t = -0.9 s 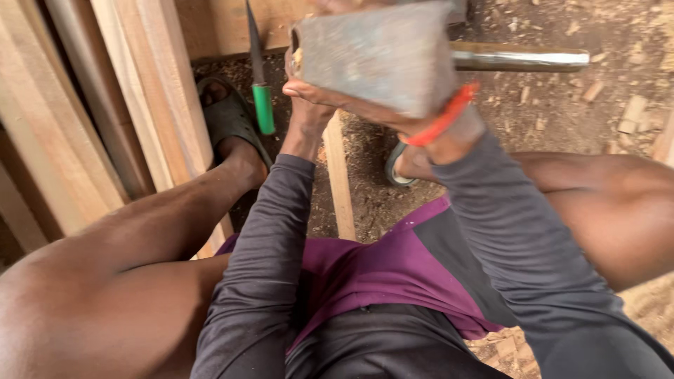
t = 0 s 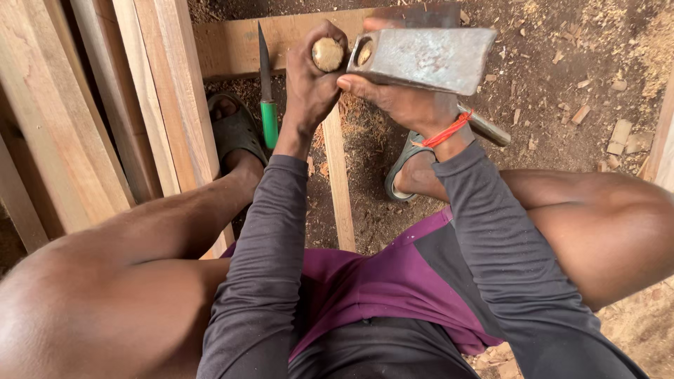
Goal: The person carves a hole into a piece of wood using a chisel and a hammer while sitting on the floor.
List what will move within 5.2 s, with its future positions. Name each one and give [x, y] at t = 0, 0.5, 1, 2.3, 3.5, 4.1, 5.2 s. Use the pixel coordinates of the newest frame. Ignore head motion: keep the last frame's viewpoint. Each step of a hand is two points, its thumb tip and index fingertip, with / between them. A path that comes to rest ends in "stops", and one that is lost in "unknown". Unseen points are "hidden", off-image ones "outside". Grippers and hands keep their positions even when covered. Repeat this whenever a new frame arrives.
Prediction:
chisel with round wooden handle: [327, 54] [323, 54] [314, 58] [312, 47] hidden [319, 74] [324, 81]
metal axe-head hammer: [421, 61] [425, 52] [372, 53] [422, 59] [355, 49] [380, 68] [388, 65]
left hand: [357, 58]/[343, 51] [355, 61]/[334, 32] [350, 66]/[335, 46] [344, 44]/[331, 45] [338, 71]/[330, 87] [347, 79]/[334, 64] [348, 86]/[339, 76]
right hand: [342, 89]/[371, 32] [334, 94]/[346, 39] [322, 91]/[341, 37] [336, 97]/[362, 26] [301, 89]/[317, 39] [335, 112]/[349, 60] [339, 113]/[348, 62]

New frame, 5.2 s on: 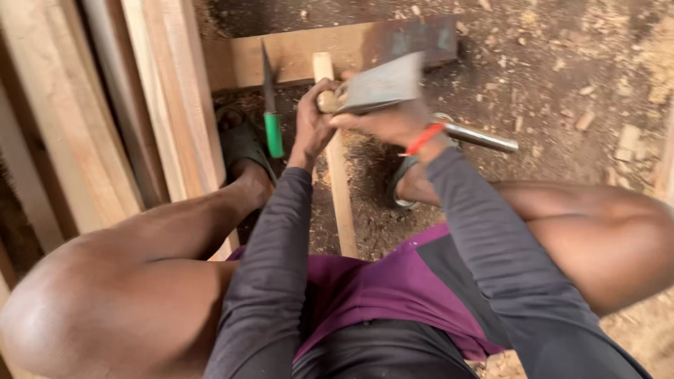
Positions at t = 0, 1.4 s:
chisel with round wooden handle: [327, 102] [333, 68]
metal axe-head hammer: [383, 85] [442, 92]
left hand: [350, 106]/[341, 97] [369, 73]/[356, 64]
right hand: [339, 129]/[348, 84] [385, 92]/[393, 69]

